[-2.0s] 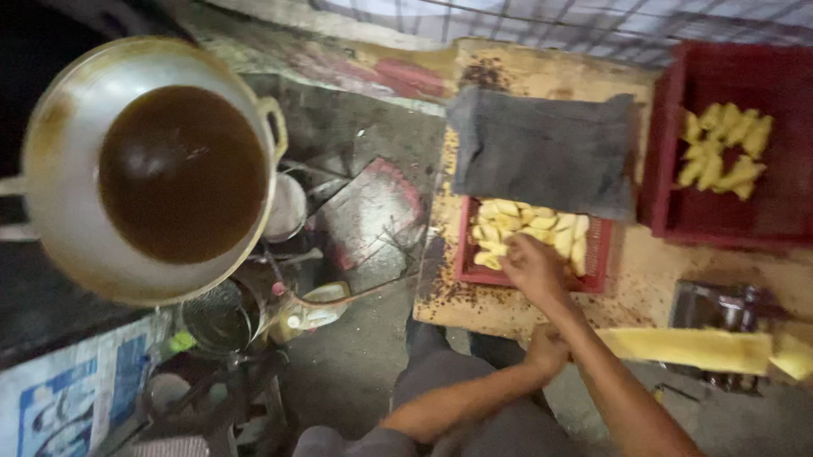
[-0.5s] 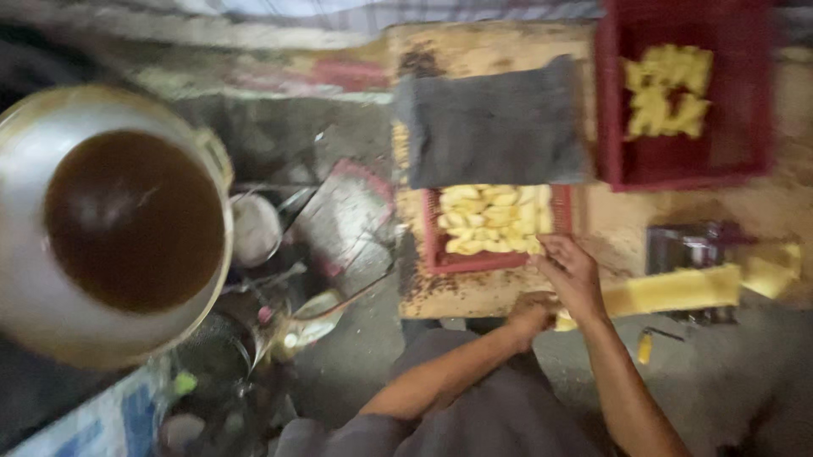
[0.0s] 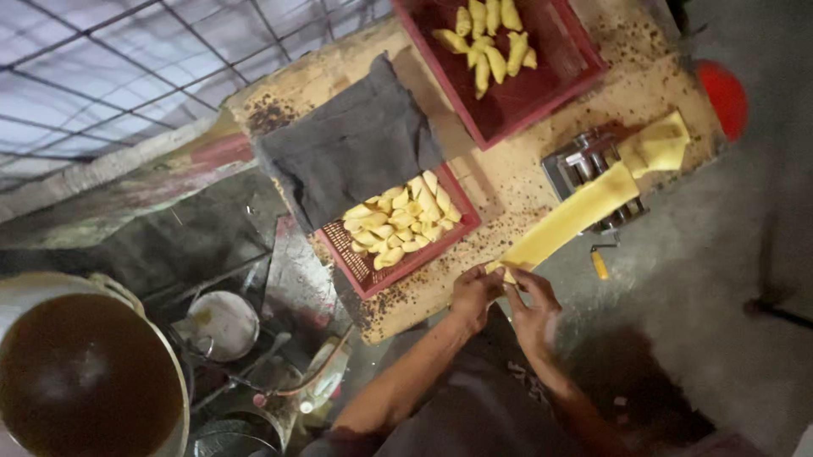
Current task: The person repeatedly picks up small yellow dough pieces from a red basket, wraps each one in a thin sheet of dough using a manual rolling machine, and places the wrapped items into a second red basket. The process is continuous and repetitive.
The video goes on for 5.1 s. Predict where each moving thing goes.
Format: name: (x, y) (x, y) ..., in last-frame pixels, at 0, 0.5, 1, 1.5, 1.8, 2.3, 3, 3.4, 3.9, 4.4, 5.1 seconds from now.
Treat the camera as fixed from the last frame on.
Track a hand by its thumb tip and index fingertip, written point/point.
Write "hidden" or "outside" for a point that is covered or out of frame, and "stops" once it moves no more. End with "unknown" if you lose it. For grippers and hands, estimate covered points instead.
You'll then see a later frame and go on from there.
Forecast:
long yellow dough sheet: (578, 213) (580, 215) (585, 216) (590, 211) (592, 201) (611, 191) (583, 233) (548, 244) (535, 249) stops
small yellow dough piece: (507, 274) (512, 279) (517, 284) (524, 272) (525, 260) (475, 248) hidden hidden hidden hidden hidden
left hand: (500, 270)/(498, 272) (497, 264)/(497, 259) (526, 273)/(514, 283) (522, 251)/(532, 256) (533, 237)/(529, 246) (497, 231)/(488, 256) (514, 286)/(512, 268) (466, 297)/(465, 302) (444, 294)/(448, 298) (438, 293)/(442, 301) (453, 296)/(455, 302)
right hand: (506, 286)/(513, 270) (508, 273)/(501, 272) (529, 278)/(522, 275) (520, 276)/(519, 261) (535, 244)/(510, 249) (591, 205)/(564, 206) (496, 330)/(488, 334) (398, 262)/(391, 250) (389, 255)/(381, 258) (400, 247)/(400, 242) (448, 304)/(427, 282)

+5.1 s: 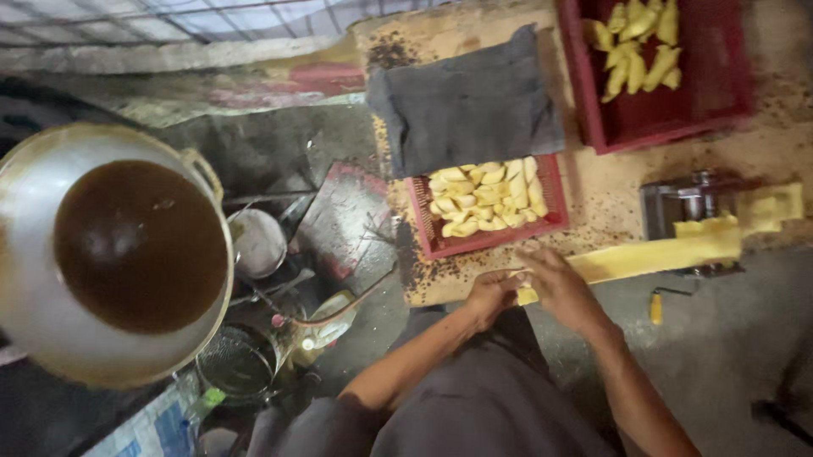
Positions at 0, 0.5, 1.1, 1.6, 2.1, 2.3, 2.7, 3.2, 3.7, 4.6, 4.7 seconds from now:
long yellow dough sheet: (642, 258) (626, 259) (624, 262) (634, 262) (637, 254) (640, 254) (643, 256) (632, 256) (634, 257) (661, 248) (661, 247)
left hand: (522, 277)/(521, 284) (516, 286)/(517, 289) (520, 284)/(518, 291) (517, 285)/(520, 292) (516, 286)/(519, 291) (517, 284)/(520, 288) (519, 287)/(521, 288) (523, 279)/(525, 288) (521, 279)/(521, 288) (548, 289)/(549, 289) (541, 289)/(545, 288)
right hand: (528, 280)/(514, 252) (442, 226)/(448, 212) (429, 206)/(436, 200) (441, 219)/(439, 214) (440, 229)/(434, 220) (437, 230)/(435, 220) (439, 236)/(435, 224) (472, 221)/(461, 211) (454, 212)/(459, 208) (584, 309)/(593, 297) (584, 302)/(586, 293)

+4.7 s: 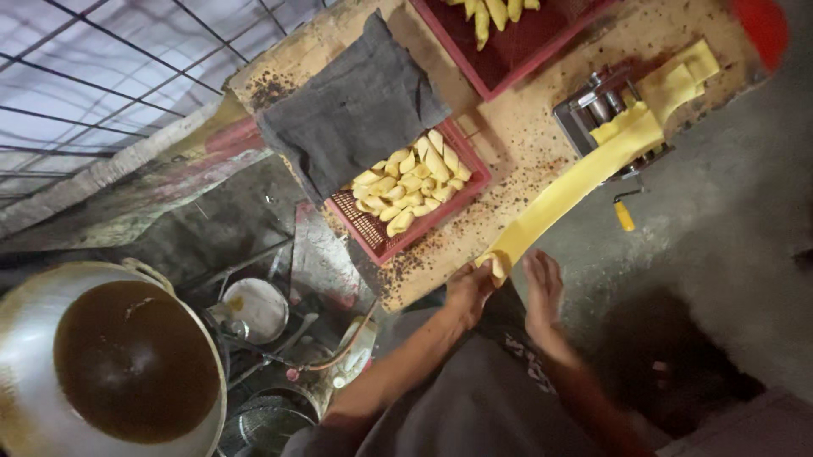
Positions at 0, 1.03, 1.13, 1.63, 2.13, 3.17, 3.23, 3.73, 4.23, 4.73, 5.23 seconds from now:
long yellow dough sheet: (578, 182) (600, 185) (601, 186) (600, 182) (586, 192) (576, 203) (580, 203) (582, 191) (571, 202) (587, 194) (600, 180)
small yellow dough piece: (495, 267) (497, 284) (495, 285) (500, 266) (462, 262) (537, 52) stops
small yellow dough piece: hidden hidden hidden hidden hidden hidden hidden hidden hidden (506, 210) (526, 238)
left hand: (486, 263)/(490, 261) (512, 264)/(501, 289) (511, 266)/(506, 289) (511, 242)/(510, 254) (479, 245)/(481, 265) (506, 247)/(507, 240) (510, 244)/(514, 242) (508, 236)/(515, 240) (509, 243)/(514, 243) (503, 238)/(512, 235) (523, 230)/(524, 236)
right hand: (518, 264)/(519, 254) (519, 271)/(510, 270) (515, 275)/(508, 274) (521, 249)/(497, 270) (516, 253)/(509, 259) (427, 207)/(426, 194) (448, 205)/(447, 192) (507, 241)/(501, 216) (389, 231)/(385, 213) (474, 223)/(472, 201) (531, 247)/(539, 230)

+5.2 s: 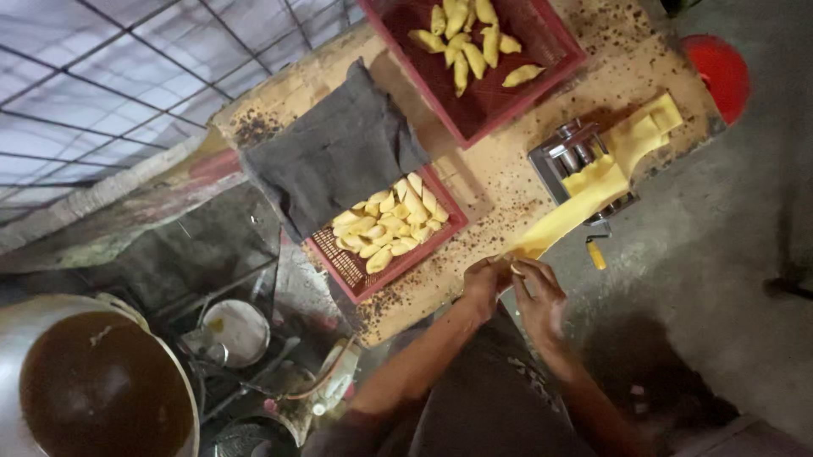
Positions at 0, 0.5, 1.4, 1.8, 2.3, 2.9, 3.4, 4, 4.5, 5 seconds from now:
long yellow dough sheet: (578, 209) (579, 210) (591, 209) (590, 193) (585, 187) (582, 239) (516, 238) (534, 227) (556, 214) (564, 216)
small yellow dough piece: (511, 263) (510, 263) (510, 262) (519, 246) (507, 182) (490, 93) stops
small yellow dough piece: hidden hidden hidden hidden hidden hidden (369, 271) (468, 277) (460, 287) (484, 300)
left hand: (507, 258)/(508, 263) (501, 258)/(499, 260) (523, 239)/(511, 270) (556, 217)/(541, 229) (479, 201)/(483, 228) (548, 288)/(554, 274) (450, 302)/(456, 290) (447, 288)/(452, 288) (463, 299)/(461, 272) (494, 289)/(489, 300)
right hand: (514, 276)/(521, 259) (513, 265)/(506, 271) (543, 261)/(533, 258) (556, 222)/(534, 219) (630, 169)/(608, 165) (498, 343)/(483, 352) (357, 286)/(352, 279) (469, 285)/(470, 267) (475, 295)/(478, 285) (499, 293)/(492, 289)

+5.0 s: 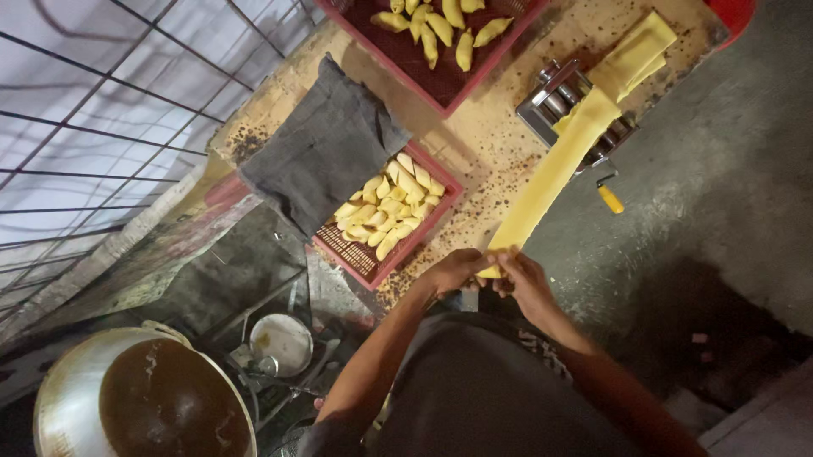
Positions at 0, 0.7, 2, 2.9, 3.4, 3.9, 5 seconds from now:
long yellow dough sheet: (556, 170) (558, 160) (545, 181) (547, 180) (547, 183) (538, 180) (554, 160)
small yellow dough piece: (489, 270) (484, 260) (443, 39) stops
left hand: (495, 257)/(493, 270) (491, 235)/(480, 257) (496, 247)/(497, 246) (491, 241)/(494, 238) (492, 251)/(495, 248) (488, 249)/(491, 243) (481, 238)/(486, 235)
right hand: (500, 261)/(494, 258) (485, 237)/(486, 244) (411, 239)/(408, 234) (465, 238)/(454, 224) (388, 238)/(384, 226) (375, 243)/(372, 223) (496, 238)/(491, 237)

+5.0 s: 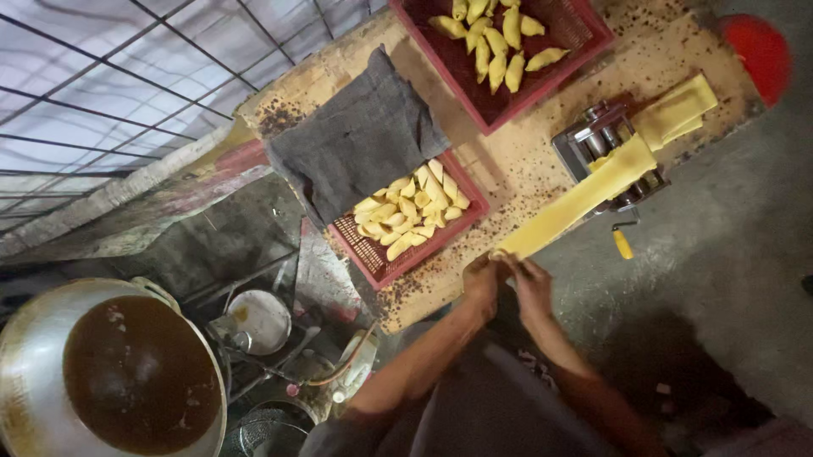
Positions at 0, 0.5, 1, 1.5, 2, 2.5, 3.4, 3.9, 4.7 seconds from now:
long yellow dough sheet: (584, 197) (603, 200) (606, 200) (614, 183) (639, 162) (593, 214) (574, 213) (582, 210) (581, 210)
small yellow dough piece: (499, 255) (516, 275) (530, 263) (535, 246) (472, 229) (525, 72) stops
left hand: (496, 258)/(501, 256) (527, 257)/(525, 256) (546, 245)/(521, 278) (562, 211)/(555, 220) (489, 204)/(487, 231) (568, 267)/(569, 256) (517, 251)/(525, 249) (523, 250)/(531, 246) (529, 254)/(532, 248)
right hand: (513, 261)/(507, 259) (545, 266)/(521, 263) (552, 261)/(545, 252) (563, 214)/(537, 222) (663, 186)/(630, 192) (487, 327)/(479, 329) (501, 256)/(511, 242) (516, 263)/(513, 240) (417, 225)/(408, 220)

